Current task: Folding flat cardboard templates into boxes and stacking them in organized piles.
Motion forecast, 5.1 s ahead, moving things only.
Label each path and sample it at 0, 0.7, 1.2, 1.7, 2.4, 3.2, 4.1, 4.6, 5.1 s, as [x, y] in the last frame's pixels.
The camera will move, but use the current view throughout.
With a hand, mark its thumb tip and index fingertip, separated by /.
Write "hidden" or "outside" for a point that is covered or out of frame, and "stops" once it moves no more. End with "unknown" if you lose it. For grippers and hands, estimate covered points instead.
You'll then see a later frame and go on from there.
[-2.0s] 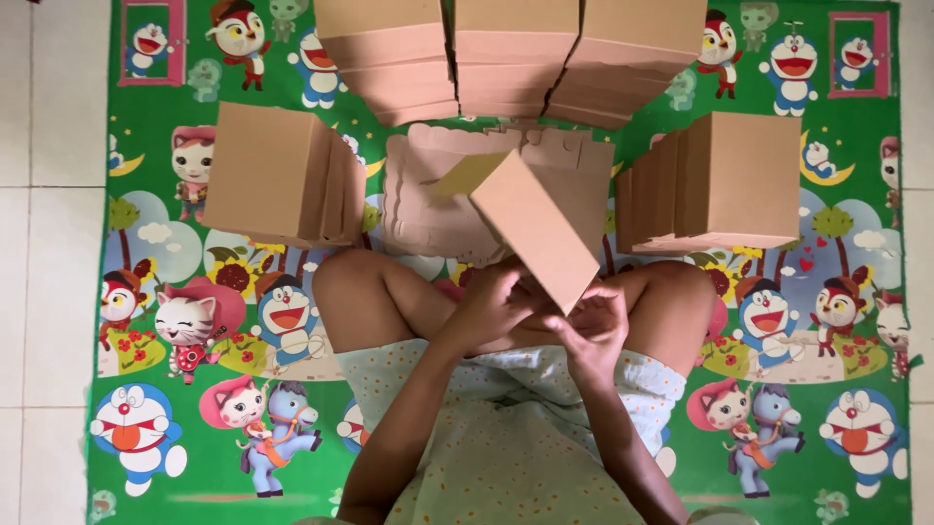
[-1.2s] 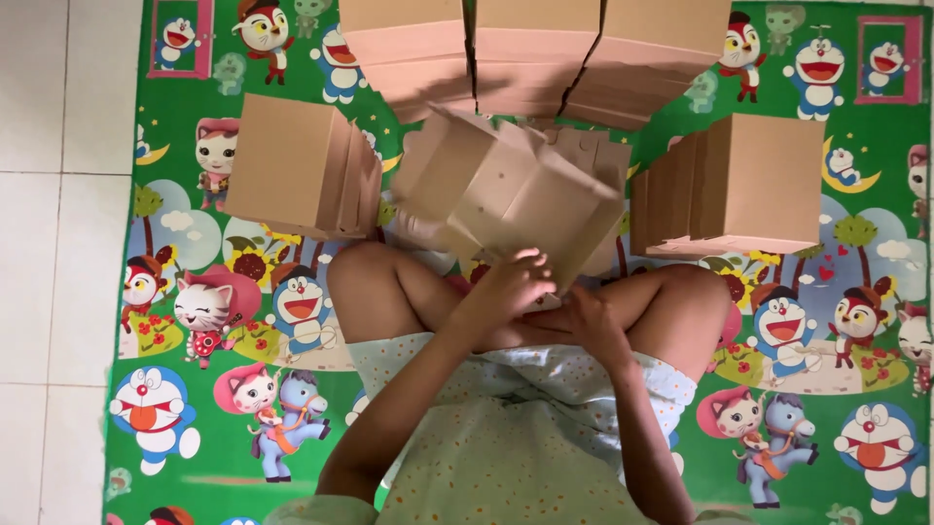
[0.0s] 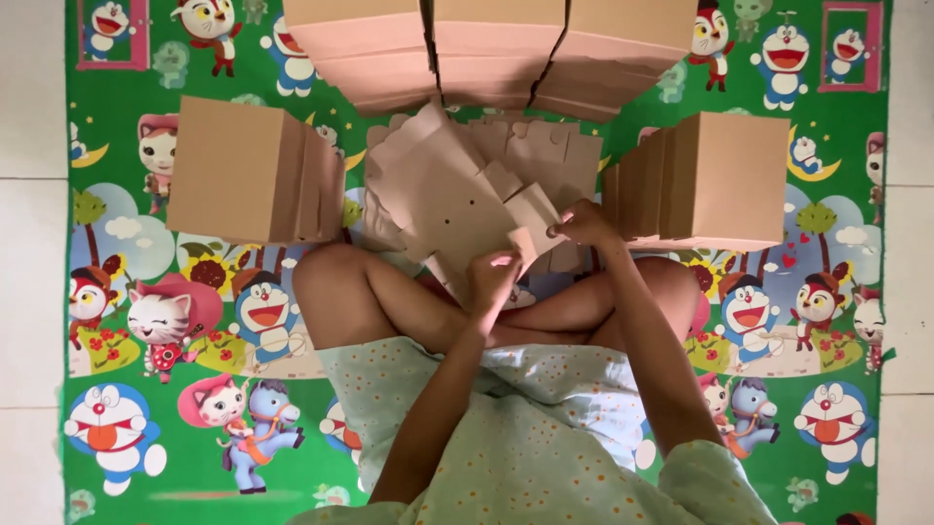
left hand: [521, 256]/[520, 256] [528, 262]/[520, 254] [532, 260]/[521, 253] [529, 268]/[526, 259] [508, 187]/[480, 194] [481, 204]/[473, 194] [505, 231]/[497, 232] stops
right hand: [552, 229]/[563, 222] [531, 253]/[535, 247] [538, 253]/[538, 251] [530, 265]/[529, 260] [501, 235]/[507, 222] [518, 223]/[521, 223] [508, 231]/[513, 232] [519, 221]/[517, 220] [506, 227]/[507, 223]

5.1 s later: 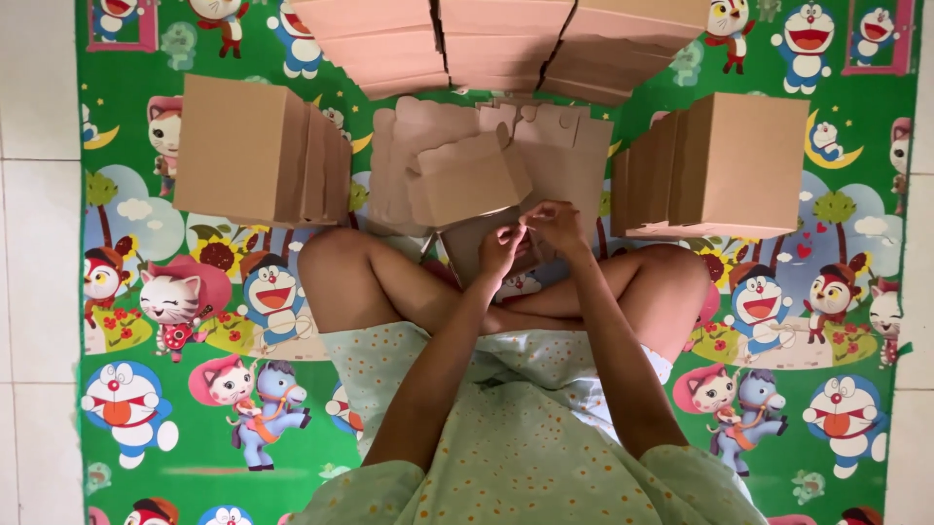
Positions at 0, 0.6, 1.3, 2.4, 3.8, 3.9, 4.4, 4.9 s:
brown cardboard box with scalloped lid: [477, 200] [477, 209] [484, 217] [489, 202] [477, 207] stops
left hand: [526, 226]/[517, 228] [450, 301]/[462, 288] [506, 270]/[507, 252] [488, 236]/[480, 240] [495, 264]/[515, 243] [498, 263]/[518, 242] [508, 276]/[513, 248] [501, 252]/[505, 247]
right hand: [523, 221]/[525, 217] [526, 229]/[529, 226] [553, 205]/[569, 188] [525, 251]/[533, 255] [516, 249]/[516, 250] [517, 249]/[516, 250] [516, 254]/[518, 254] [532, 261]/[533, 238]

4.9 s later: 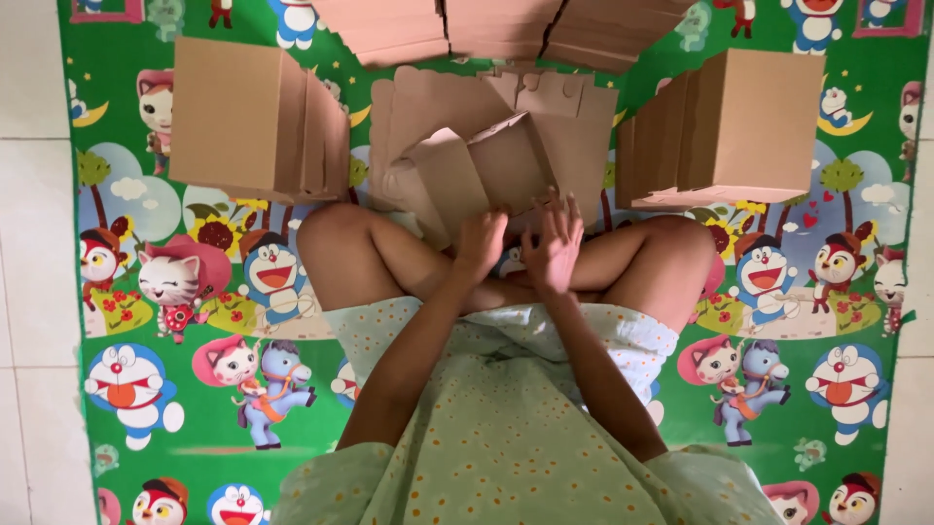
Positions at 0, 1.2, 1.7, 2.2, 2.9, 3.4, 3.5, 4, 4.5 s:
brown cardboard box with scalloped lid: [479, 175] [508, 144] [511, 146] [505, 150] [518, 162] [515, 166] [518, 164] [522, 166] [525, 169]
left hand: [498, 220]/[503, 215] [514, 196]/[515, 182] [456, 216]/[451, 202] [473, 213]/[463, 210] [501, 241]/[503, 235] [503, 254]/[500, 218] [503, 257]/[505, 217] [515, 261]/[511, 220] [517, 262]/[517, 230]
right hand: [530, 228]/[531, 203] [562, 198]/[546, 194] [511, 233]/[522, 223] [486, 227]/[488, 226] [511, 240]/[516, 237] [505, 241]/[511, 240] [505, 242]/[511, 239] [512, 234]/[525, 232] [502, 237]/[511, 231]

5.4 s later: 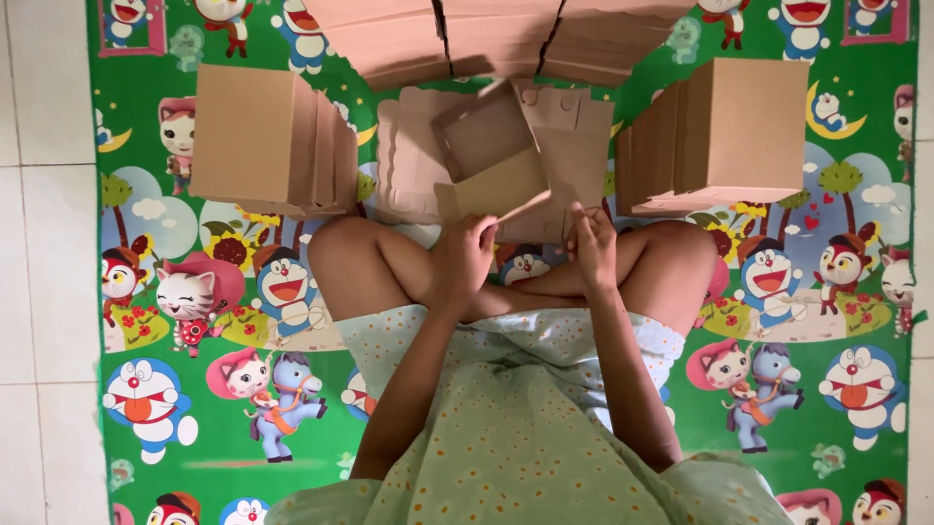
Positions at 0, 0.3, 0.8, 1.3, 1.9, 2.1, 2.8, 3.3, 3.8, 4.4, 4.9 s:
brown cardboard box with scalloped lid: [492, 160] [501, 182] [501, 196] [499, 204] [488, 213] [482, 210] [488, 208] [476, 192] [504, 171] [498, 167] [477, 191]
left hand: [496, 230]/[496, 229] [512, 197]/[506, 188] [529, 224]/[521, 219] [508, 216]/[505, 210] [513, 233]/[511, 222] [509, 235]/[501, 226] [489, 215]/[476, 225] [519, 189]/[503, 196] [473, 193]/[459, 171] [457, 142]/[446, 128] [418, 188]/[437, 159]
right hand: [575, 210]/[568, 222] [507, 267]/[537, 201] [525, 249]/[546, 191] [539, 227]/[540, 210] [524, 218]/[522, 215] [514, 223]/[513, 219] [509, 246]/[492, 228] [502, 229]/[521, 185] [544, 184]/[564, 152] [540, 180]/[547, 145] [522, 205]/[508, 184]

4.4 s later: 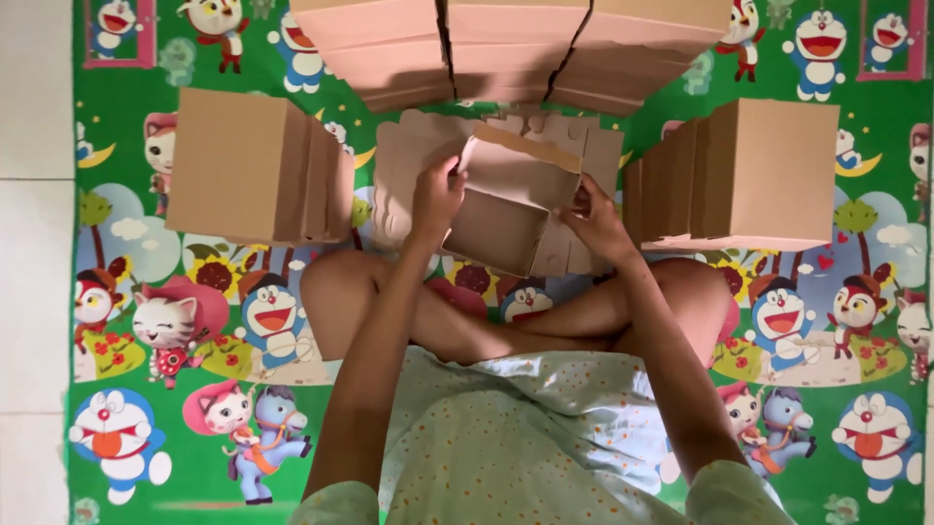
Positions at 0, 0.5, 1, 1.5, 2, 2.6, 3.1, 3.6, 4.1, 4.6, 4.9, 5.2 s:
brown cardboard box with scalloped lid: [511, 197] [488, 222] [490, 223] [493, 230] [499, 225] [489, 207] [134, 162] [189, 143] [196, 142] [209, 123] stops
left hand: [469, 170]/[457, 154] [426, 216]/[448, 187] [450, 220]/[441, 198] [464, 221]/[450, 209] [466, 213]/[449, 197] [458, 255]/[406, 219] [109, 241]/[106, 219] [180, 189]/[134, 195] [184, 189]/[141, 193] [271, 232]/[171, 265] [508, 210]/[455, 170] [510, 235]/[467, 188]
right hand: [554, 213]/[562, 176] [537, 240]/[523, 219] [538, 251]/[526, 224] [507, 259]/[538, 224] [520, 251]/[536, 247] [600, 263]/[593, 250] [543, 281]/[539, 266] [548, 286]/[541, 272] [550, 294]/[545, 275] [581, 269]/[575, 255] [568, 230]/[619, 208] [574, 220]/[612, 206]

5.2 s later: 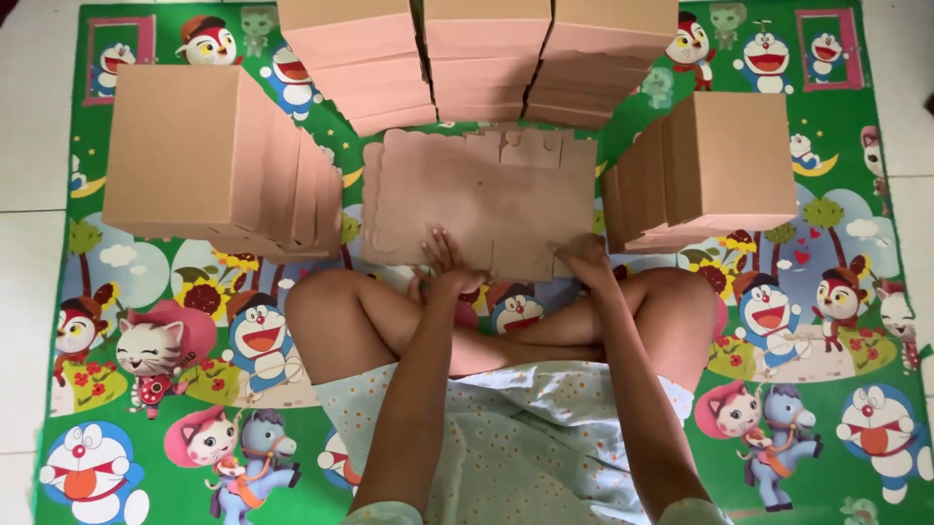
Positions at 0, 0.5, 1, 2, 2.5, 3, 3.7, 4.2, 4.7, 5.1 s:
brown die-cut cardboard box template: [486, 203] [483, 214] [480, 217] [474, 224] [481, 215] [489, 206] [486, 211] [486, 208] [476, 197] [457, 225]
left hand: [489, 270]/[445, 228] [507, 290]/[461, 256] [507, 293]/[462, 257] [504, 181]/[525, 169] [485, 185]/[491, 176] [483, 210]/[482, 200] [487, 178]/[478, 181] [485, 181]/[486, 183] [486, 173]/[474, 155] [527, 276]/[499, 245]
right hand: [549, 252]/[584, 238] [568, 266]/[571, 245] [578, 267]/[577, 232] [580, 282]/[559, 284] [597, 278]/[576, 277] [594, 279]/[578, 276] [591, 275]/[576, 271] [588, 277]/[574, 270] [585, 271]/[575, 260] [531, 280]/[541, 245]

